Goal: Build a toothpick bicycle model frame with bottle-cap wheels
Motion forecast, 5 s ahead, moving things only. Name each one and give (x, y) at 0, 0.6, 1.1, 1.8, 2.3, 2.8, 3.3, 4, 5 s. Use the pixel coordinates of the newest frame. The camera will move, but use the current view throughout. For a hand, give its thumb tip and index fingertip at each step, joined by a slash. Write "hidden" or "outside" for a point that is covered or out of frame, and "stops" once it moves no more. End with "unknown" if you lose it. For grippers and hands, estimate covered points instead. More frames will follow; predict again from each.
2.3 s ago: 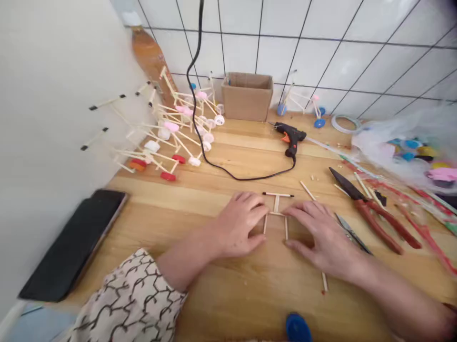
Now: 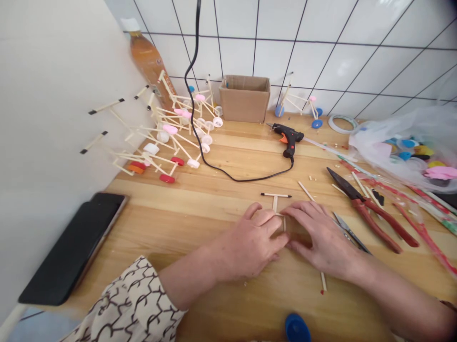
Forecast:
left hand: (281, 255)/(284, 240) (281, 257)/(283, 238) (282, 256)/(282, 239) (282, 256)/(281, 238) (282, 257)/(281, 238) (281, 256)/(282, 238) (274, 241)/(277, 218) (265, 240)/(267, 218) (264, 237)/(269, 217)

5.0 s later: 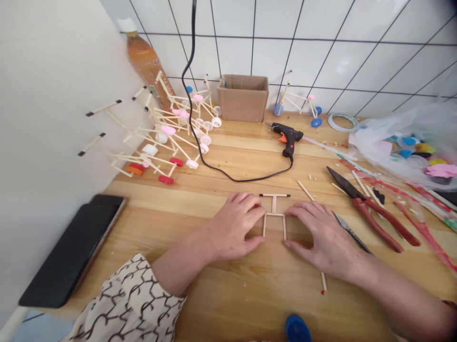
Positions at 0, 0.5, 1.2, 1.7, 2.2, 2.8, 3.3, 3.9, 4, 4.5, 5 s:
left hand: (263, 237)/(268, 217) (262, 237)/(267, 215) (263, 237)/(267, 215) (263, 238)/(268, 215) (263, 237)/(268, 215) (262, 237)/(268, 214) (251, 209)/(254, 203) (246, 210)/(248, 207) (246, 210)/(249, 208) (244, 210)/(247, 206) (246, 212)/(248, 207)
right hand: (289, 236)/(285, 218) (289, 237)/(286, 218) (288, 236)/(286, 219) (288, 237)/(286, 218) (287, 237)/(285, 219) (288, 238)/(285, 218) (314, 212)/(317, 215) (362, 214)/(363, 230) (367, 216)/(369, 236) (320, 235)/(324, 244) (294, 336)/(321, 337)

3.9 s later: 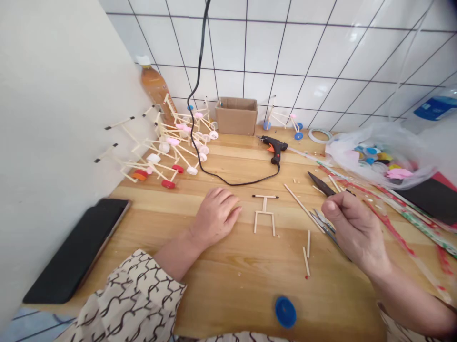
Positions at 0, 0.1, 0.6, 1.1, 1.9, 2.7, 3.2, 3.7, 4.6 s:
blue bottle cap wheel: (286, 312) (286, 312) (286, 312) (286, 312) hidden (276, 276) (284, 255) (295, 245) (295, 268)
left hand: (239, 207)/(241, 205) (240, 207)/(242, 206) (237, 207)/(240, 204) (240, 208)/(241, 204) (246, 216)/(248, 217) (267, 231)/(272, 231) (290, 226)/(291, 219) (305, 266)/(307, 239) (296, 277)/(302, 266)
right hand: (326, 202)/(330, 216) (330, 203)/(334, 220) (299, 223)/(303, 230) (278, 299)/(301, 304) (272, 305)/(275, 298) (277, 285)/(271, 277) (282, 262)/(276, 257) (300, 233)/(291, 235) (313, 256)/(315, 269)

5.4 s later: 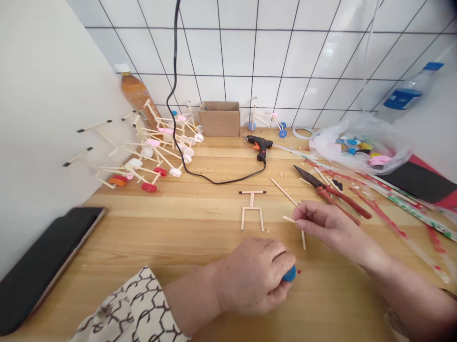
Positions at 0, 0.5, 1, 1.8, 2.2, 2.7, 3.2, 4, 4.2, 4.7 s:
short wooden stick: (290, 219) (302, 204) (280, 236) (257, 234) (255, 232) stops
left hand: (288, 279)/(289, 273) (290, 280)/(288, 273) (274, 240)/(278, 241) (249, 231)/(251, 237) (248, 230)/(250, 237) (248, 230)/(251, 235) (245, 228)/(248, 235) (247, 227)/(250, 232) (238, 224)/(242, 224) (238, 229)/(240, 229)
right hand: (295, 222)/(297, 226) (302, 213)/(301, 210) (283, 237)/(284, 245) (280, 235)/(278, 238) (279, 238)/(279, 242) stops

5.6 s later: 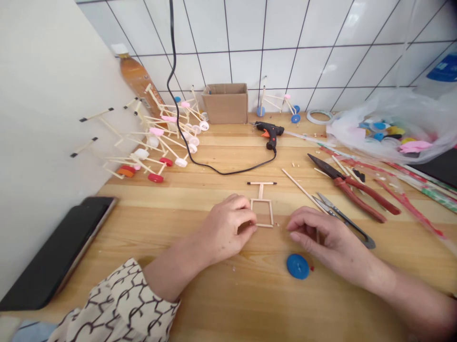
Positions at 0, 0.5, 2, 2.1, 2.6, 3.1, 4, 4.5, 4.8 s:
short wooden stick: (264, 225) (263, 226) (264, 226) (264, 226) (263, 226) (264, 230) (260, 215) (262, 217) (263, 218)
left hand: (254, 224)/(256, 229) (255, 221)/(257, 229) (254, 221)/(256, 228) (255, 223)/(256, 228) (255, 223)/(256, 228) (257, 226)/(256, 231) (250, 213)/(250, 218) (252, 214)/(254, 220) (255, 216)/(255, 223)

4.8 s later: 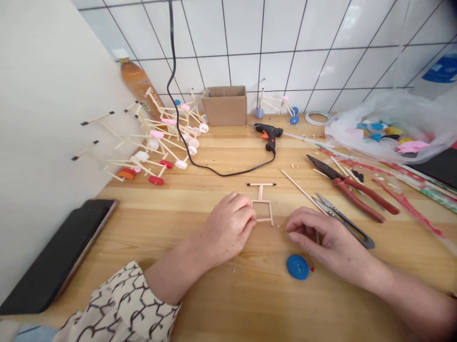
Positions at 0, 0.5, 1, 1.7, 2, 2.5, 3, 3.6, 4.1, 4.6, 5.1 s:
short wooden stick: (263, 219) (262, 221) (260, 222) (261, 222) (261, 222) (262, 224) (264, 222) (301, 219) (293, 217) (297, 221) (296, 223)
gray thread snips: (346, 220) (346, 220) (346, 220) (346, 220) (346, 220) (346, 220) (346, 220) (341, 217) (357, 193) (320, 223) (321, 228)
left hand: (255, 217)/(255, 224) (255, 219)/(254, 226) (252, 222)/(253, 222) (246, 222)/(249, 221) (247, 221)/(250, 218) (260, 224)/(259, 227) (255, 217)/(258, 226) (308, 225)/(304, 228) (301, 219)/(295, 229) (301, 220)/(298, 231) (303, 226)/(305, 236)
right hand: (291, 233)/(290, 239) (291, 234)/(291, 240) (291, 234)/(290, 240) (291, 233)/(290, 240) (291, 232)/(289, 238) (291, 234)/(289, 240) (312, 212)/(309, 217) (341, 226)/(344, 224) (347, 201)/(347, 210) (315, 228)/(306, 236) (313, 239)/(303, 234)

